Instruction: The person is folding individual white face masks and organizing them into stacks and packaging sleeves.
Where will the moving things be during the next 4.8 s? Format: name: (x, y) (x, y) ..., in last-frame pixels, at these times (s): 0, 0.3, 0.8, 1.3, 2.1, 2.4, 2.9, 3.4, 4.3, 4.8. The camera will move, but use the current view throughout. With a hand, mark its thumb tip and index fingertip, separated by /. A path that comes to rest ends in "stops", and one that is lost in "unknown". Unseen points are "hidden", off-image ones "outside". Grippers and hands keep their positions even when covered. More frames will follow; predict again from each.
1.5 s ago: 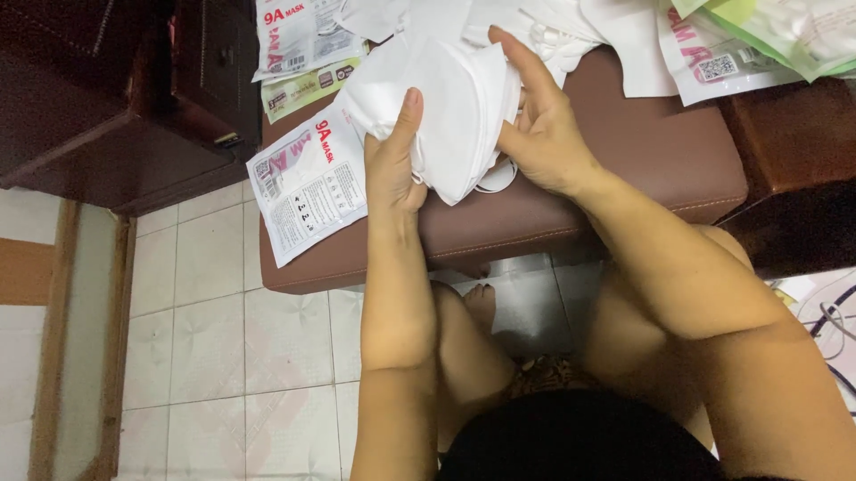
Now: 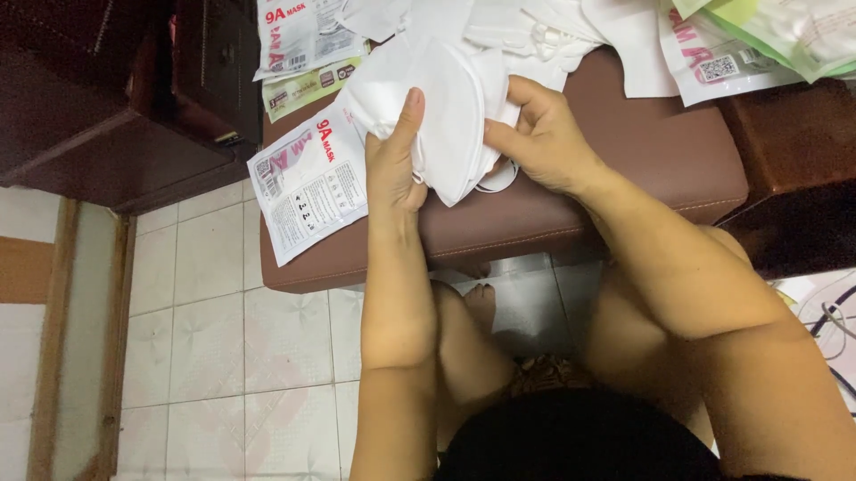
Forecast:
stack of white face masks: (444, 118) (444, 117) (442, 117) (442, 117) (445, 118) (449, 117) (453, 114) (463, 111) (481, 89) (482, 91)
left hand: (414, 100)/(413, 89) (413, 100)/(411, 87) (415, 100)/(415, 86) (419, 100)/(412, 85) (418, 101)/(412, 88) (422, 101)/(414, 87) (425, 104)/(411, 87) (467, 132)/(402, 66) (473, 134)/(427, 67) (476, 131)/(422, 66)
right hand: (483, 132)/(477, 106) (482, 130)/(495, 42) (485, 129)/(485, 63) (483, 134)/(474, 113) (485, 143)/(473, 113) (483, 145)/(485, 58) (479, 137)/(502, 40) (485, 143)/(521, 12) (504, 122)/(510, 26) (503, 126)/(510, 23)

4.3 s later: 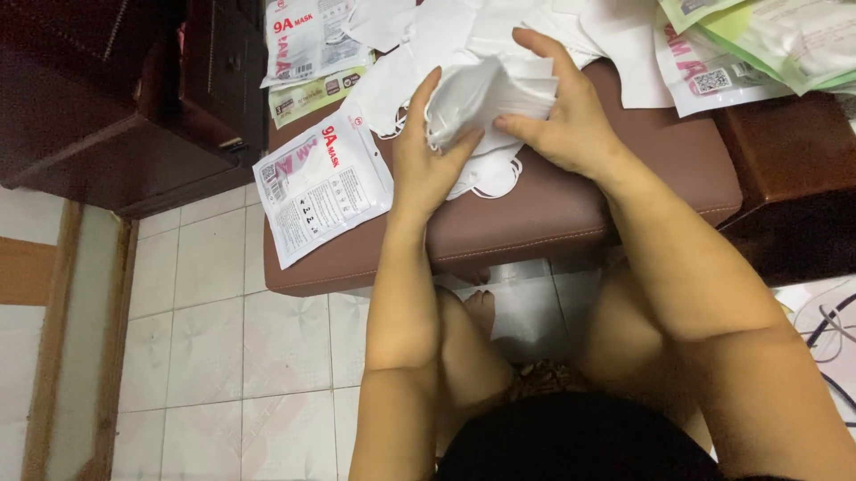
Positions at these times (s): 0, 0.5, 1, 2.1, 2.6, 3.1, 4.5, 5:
stack of white face masks: (488, 96) (489, 97) (487, 108) (451, 91) (533, 90) (535, 88) (562, 51) (605, 12)
left hand: (479, 138)/(438, 74) (483, 135)/(434, 71) (492, 132)/(449, 80) (446, 111)/(433, 93) (374, 137)/(340, 129) (362, 158)/(350, 134) unknown
right hand: (510, 128)/(518, 38) (508, 131)/(518, 35) (503, 138)/(514, 36) (502, 119)/(497, 84) (571, 84)/(569, 39) (582, 74)/(581, 27) (597, 51)/(600, 20) (638, 18)/outside

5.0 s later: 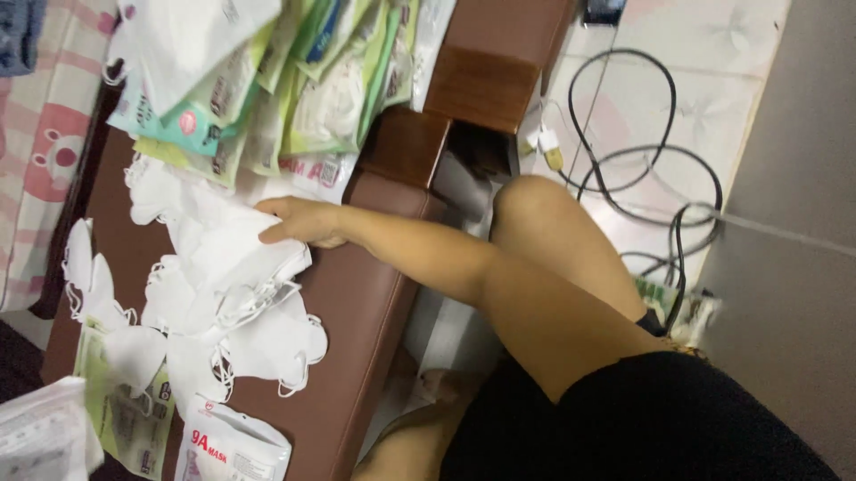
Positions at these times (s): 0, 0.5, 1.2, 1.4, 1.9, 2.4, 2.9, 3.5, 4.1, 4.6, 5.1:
stack of white face masks: (241, 254) (224, 265) (253, 253) (256, 250) (257, 294) (312, 312) (335, 382) (361, 361) (299, 339) (289, 314) (294, 323)
9A mask bag with QR code: hidden (163, 409) (219, 386) (213, 408) (211, 470) (173, 458) (185, 397) (236, 346) (202, 348) (205, 331) (214, 328)
right hand: (259, 238)/(247, 220) (254, 252)/(239, 222) (279, 240)/(260, 210) (286, 233)/(280, 198) (277, 269)/(258, 251) (316, 279)/(285, 270) (335, 363)/(280, 372) (354, 330)/(304, 349) (329, 298)/(287, 282) (317, 298)/(286, 267) (309, 333)/(303, 312)

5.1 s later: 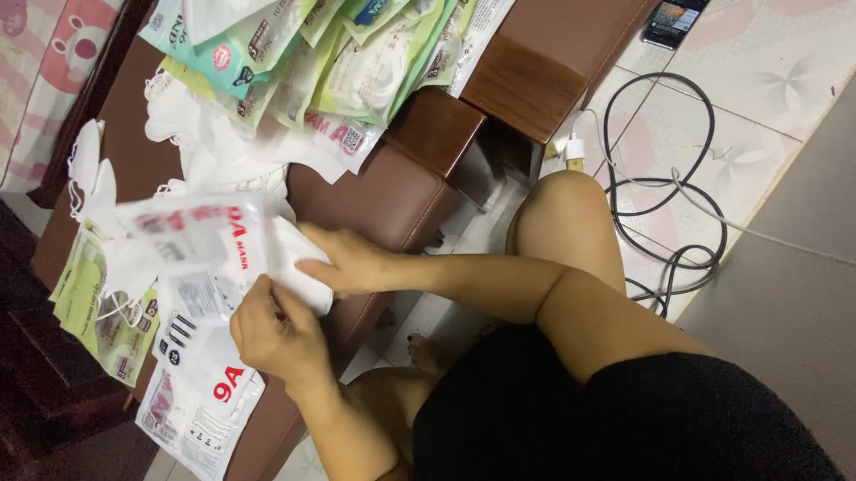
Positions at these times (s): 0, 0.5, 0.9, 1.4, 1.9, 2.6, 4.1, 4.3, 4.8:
9A mask bag with QR code: (207, 254) (250, 241) (259, 230) (276, 269) (306, 254) (193, 414) (206, 422) stops
bunch of white face masks: hidden hidden hidden hidden hidden (275, 310) (280, 285) (196, 276) (153, 301)
left hand: (268, 283)/(268, 282) (320, 287)/(321, 282) (306, 308)/(293, 316) (286, 327)/(271, 317) (329, 331)/(319, 329) outside (130, 365)/(126, 356) (123, 319)/(97, 309) (95, 342)/(108, 324)
right hand: (301, 273)/(297, 251) (323, 278)/(319, 272) (317, 260)/(318, 262) (347, 299)/(345, 294) (365, 277)/(368, 263) (323, 315)/(316, 315) (257, 285)/(249, 269) (183, 248)/(174, 239) (273, 272)/(244, 250)

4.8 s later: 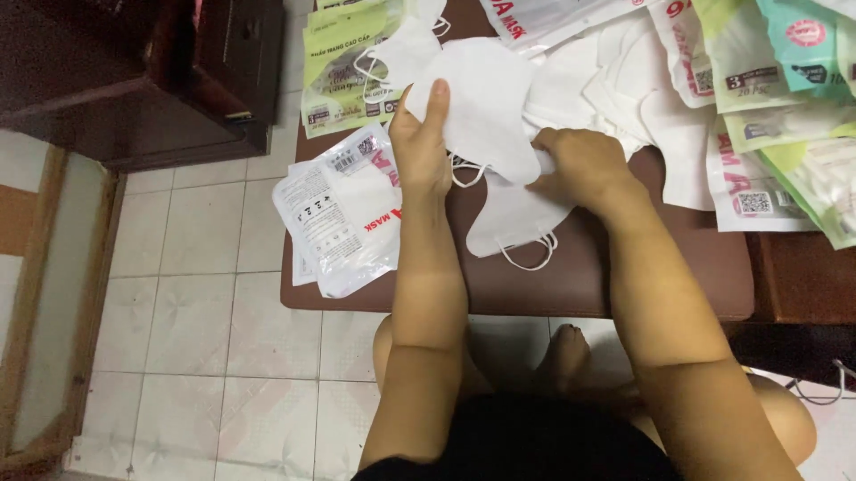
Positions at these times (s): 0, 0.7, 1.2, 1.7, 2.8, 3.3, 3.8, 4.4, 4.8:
bunch of white face masks: (479, 107) (539, 138) (552, 172) (523, 158) (406, 120) (502, 92) (433, 84) (399, 79) (491, 98)
white face mask: hidden hidden hidden hidden hidden hidden (511, 66) (534, 57) (503, 90)
left hand: (441, 89)/(428, 79) (496, 102)/(501, 89) (525, 134)/(523, 116) (464, 98)/(491, 102) (363, 101)/(376, 76) (434, 80)/(456, 64) (394, 80)/(337, 75) (386, 94)/(318, 76) (478, 100)/(475, 74)
right hand: (539, 188)/(539, 147) (588, 119)/(590, 61) (570, 150)/(560, 79) (576, 116)/(574, 105) (467, 80)/(470, 67) (556, 52)/(556, 44) (499, 146)/(494, 107) (584, 49)/outside (533, 108)/(513, 69)

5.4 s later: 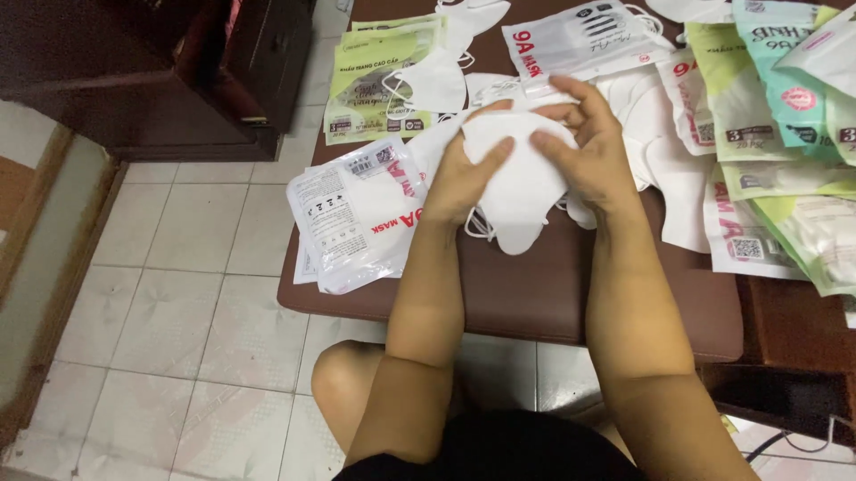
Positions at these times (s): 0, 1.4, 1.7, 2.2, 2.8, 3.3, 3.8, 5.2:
bunch of white face masks: (515, 174) (473, 130) (519, 170) (467, 127) (469, 122) (466, 118) (497, 156) (458, 135)
white face mask: (515, 174) (473, 130) hidden hidden hidden hidden hidden hidden
white face mask: hidden (587, 109) (539, 174) (471, 121) (469, 115) (467, 111) hidden hidden
white face mask: hidden hidden hidden hidden hidden (522, 107) (560, 164) hidden
left hand: (517, 143)/(506, 105) (447, 117)/(441, 113) (481, 115)/(492, 126) (430, 116)/(353, 98) (424, 123)/(422, 102) (422, 124)/(421, 105) (457, 133)/(465, 114) (431, 135)/(435, 110)
right hand: (533, 138)/(555, 79) (626, 104)/(626, 84) (544, 150)/(547, 139) (547, 129)/(543, 115) (529, 151)/(532, 139) (532, 132)/(535, 120) (564, 133)/(576, 126) (627, 81)/(624, 70)

